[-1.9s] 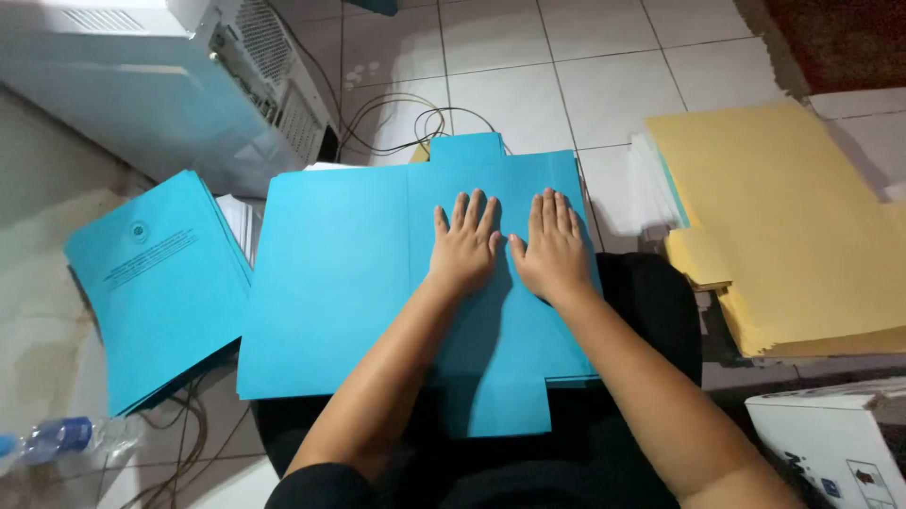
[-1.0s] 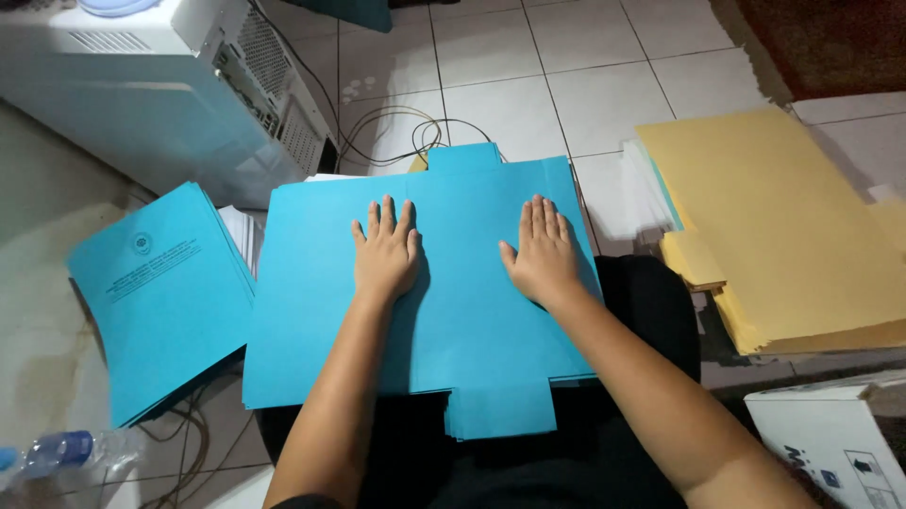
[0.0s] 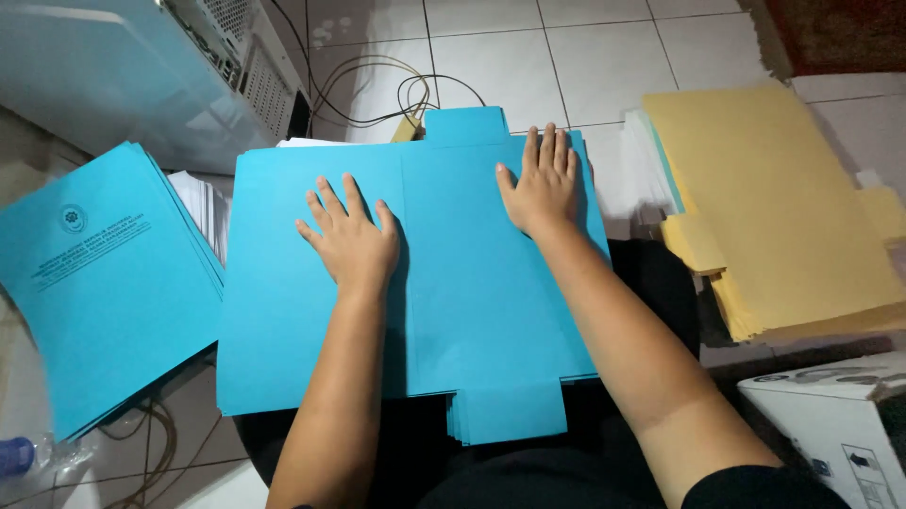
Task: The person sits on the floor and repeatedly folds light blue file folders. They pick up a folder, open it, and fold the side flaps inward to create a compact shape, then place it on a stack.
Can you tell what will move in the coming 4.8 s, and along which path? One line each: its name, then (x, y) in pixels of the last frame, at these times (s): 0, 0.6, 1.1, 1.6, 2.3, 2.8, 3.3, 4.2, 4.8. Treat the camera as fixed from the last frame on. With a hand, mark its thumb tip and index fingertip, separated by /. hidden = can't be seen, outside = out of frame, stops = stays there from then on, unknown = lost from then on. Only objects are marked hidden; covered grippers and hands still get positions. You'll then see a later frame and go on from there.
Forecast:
light blue file folder: (411, 266) (413, 267) (419, 263) (428, 263) (428, 280) (431, 281) (426, 270) (296, 262) (296, 262)
light blue file folder: (102, 283) (102, 283) (102, 283) (102, 283) (112, 282) (103, 289) (101, 321) (503, 262) (498, 265)
left hand: (381, 203)/(346, 180) (377, 207)/(345, 183) (381, 206)/(346, 181) (348, 296)/(331, 260) (218, 339)/(195, 323) (198, 355)/(179, 342) (111, 351)/(121, 337) (421, 281)/(415, 246) (433, 293)/(417, 243)
right hand: (498, 166)/(535, 132) (520, 286)/(553, 243) (420, 222)/(446, 175) (391, 197)/(405, 154) (331, 325)/(337, 265) (331, 324)/(336, 263) (334, 320)/(339, 263) (587, 282)/(599, 240) (575, 289)/(593, 247)

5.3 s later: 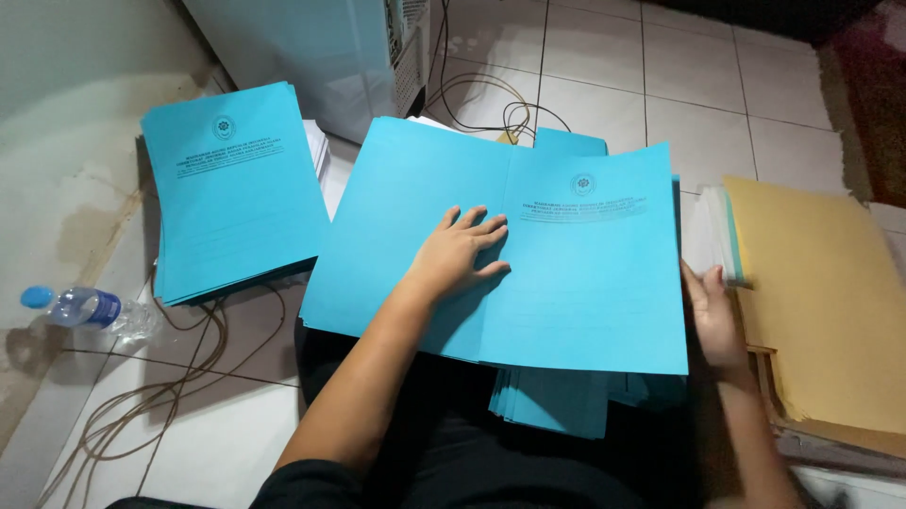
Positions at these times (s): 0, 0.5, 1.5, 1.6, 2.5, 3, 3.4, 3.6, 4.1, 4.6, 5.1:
light blue file folder: (587, 262) (559, 238) (495, 247) (494, 242) (493, 253) (512, 246) (516, 261) (518, 259) (511, 245) (508, 243) (519, 250)
left hand: (505, 267)/(506, 228) (488, 254)/(506, 224) (479, 236)/(482, 201) (480, 234)/(482, 201) (464, 235)/(470, 200) (492, 227)/(493, 194) (501, 240)/(504, 216) (513, 221)/(498, 223) (510, 227)/(510, 220) stops
right hand: (719, 265)/(663, 251) (529, 284)/(531, 246) (492, 264)/(497, 221) (490, 225)/(500, 186) (487, 200)/(506, 165) (489, 337)/(500, 289) (622, 336)/(625, 306) (626, 356)/(647, 320) (623, 195)/(644, 172) (598, 335)/(620, 276) (543, 409)/(558, 320)

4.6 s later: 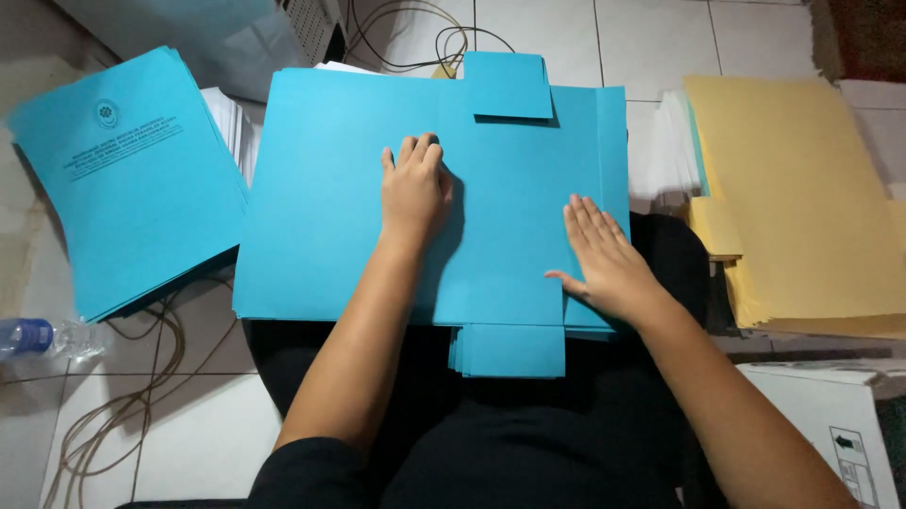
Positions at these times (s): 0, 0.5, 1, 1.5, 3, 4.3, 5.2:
left hand: (438, 174)/(436, 165) (442, 177)/(441, 166) (440, 178)/(439, 167) (445, 175)/(441, 160) (444, 173)/(440, 162) (467, 131)/(444, 95) (460, 122)/(442, 88)
right hand: (551, 276)/(567, 210) (504, 359)/(506, 269) (471, 154)/(501, 123) (449, 100)/(469, 91) (469, 91)/(489, 78) (538, 176)/(581, 143) (535, 250)/(569, 203)

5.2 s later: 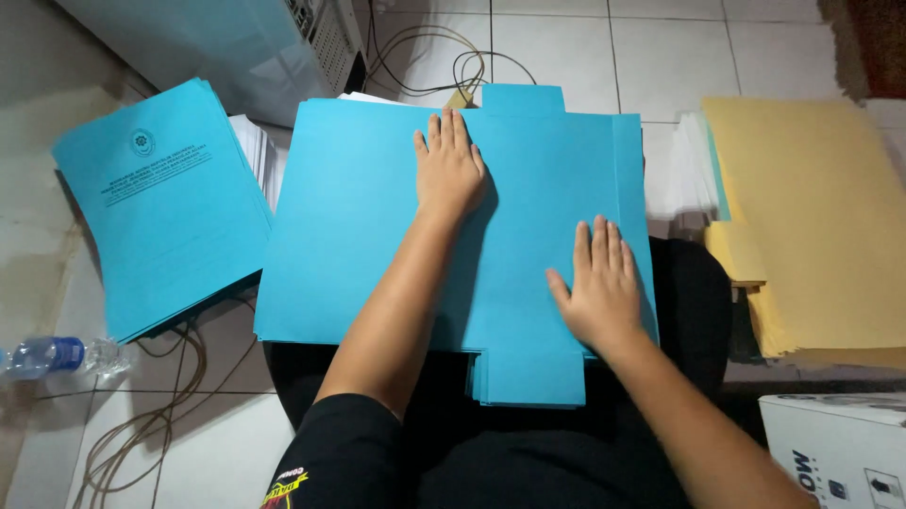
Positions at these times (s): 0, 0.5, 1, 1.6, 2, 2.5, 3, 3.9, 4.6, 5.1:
light blue file folder: (456, 226) (458, 224) (471, 221) (476, 226) (472, 226) (471, 227) (452, 235) (452, 226) (449, 231) (337, 218)
light blue file folder: (163, 209) (163, 209) (163, 209) (160, 208) (149, 216) (156, 215) (167, 216) (163, 216) (162, 221) (16, 150)
left hand: (474, 148)/(456, 116) (458, 277)/(451, 236) (378, 275)/(391, 253) (253, 277)/(235, 257) (186, 293)/(181, 297) (194, 306)/(197, 281) (203, 302)/(211, 282) (204, 299)/(210, 279) (198, 312)/(204, 282) (146, 305)/(116, 256)
right hand: (549, 276)/(583, 229) (497, 347)/(539, 286) (401, 278)/(396, 227) (305, 292)/(295, 244) (302, 293)/(292, 245) (427, 259)/(441, 216) (585, 227)/(626, 218) (584, 210)/(628, 196) (587, 208)/(610, 202) (631, 206)/(671, 175)

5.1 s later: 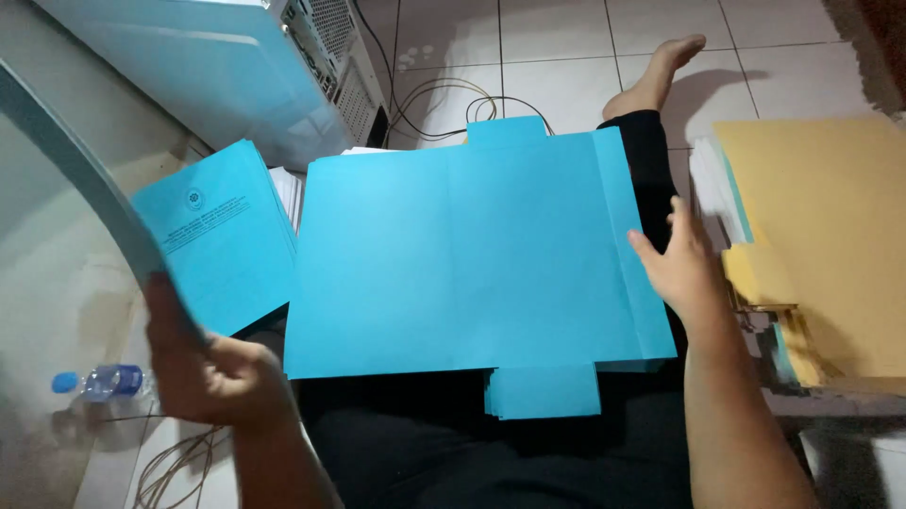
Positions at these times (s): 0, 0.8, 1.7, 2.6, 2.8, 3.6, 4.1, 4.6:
light blue file folder: (92, 205) (545, 241) (533, 250) (534, 235) (499, 243) (462, 257) (463, 253) (454, 255)
left hand: (177, 329)/(156, 288) (458, 242)/(458, 216) (464, 258)/(453, 219) (455, 253)/(454, 219) (445, 251)/(451, 213) (456, 208)/(451, 182) (458, 218)/(458, 189) (460, 219)/(459, 190)
right hand: (635, 231)/(676, 199) (617, 271)/(631, 218) (601, 279)/(621, 230) (538, 250)/(528, 221) (468, 289)/(468, 255) (448, 301)/(448, 268) (509, 290)/(527, 247) (600, 306)/(635, 269)

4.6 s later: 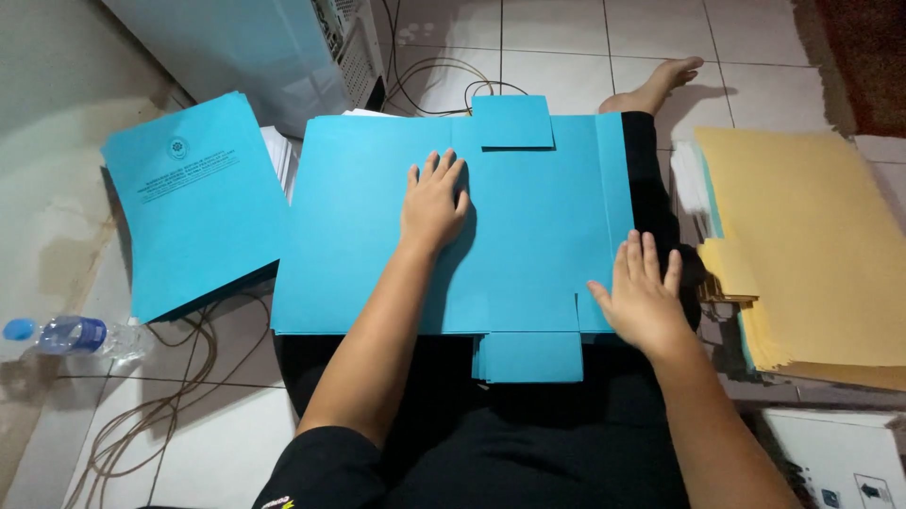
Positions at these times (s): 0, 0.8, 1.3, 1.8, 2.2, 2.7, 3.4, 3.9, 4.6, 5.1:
right hand: (591, 282)/(624, 251) (575, 270)/(596, 230) (562, 135)/(576, 108) (555, 268)/(552, 220) (528, 364)/(524, 283) (483, 356)/(473, 305) (497, 326)/(499, 281) (480, 191)/(505, 156) (472, 136)/(486, 116) (528, 135)/(560, 113)

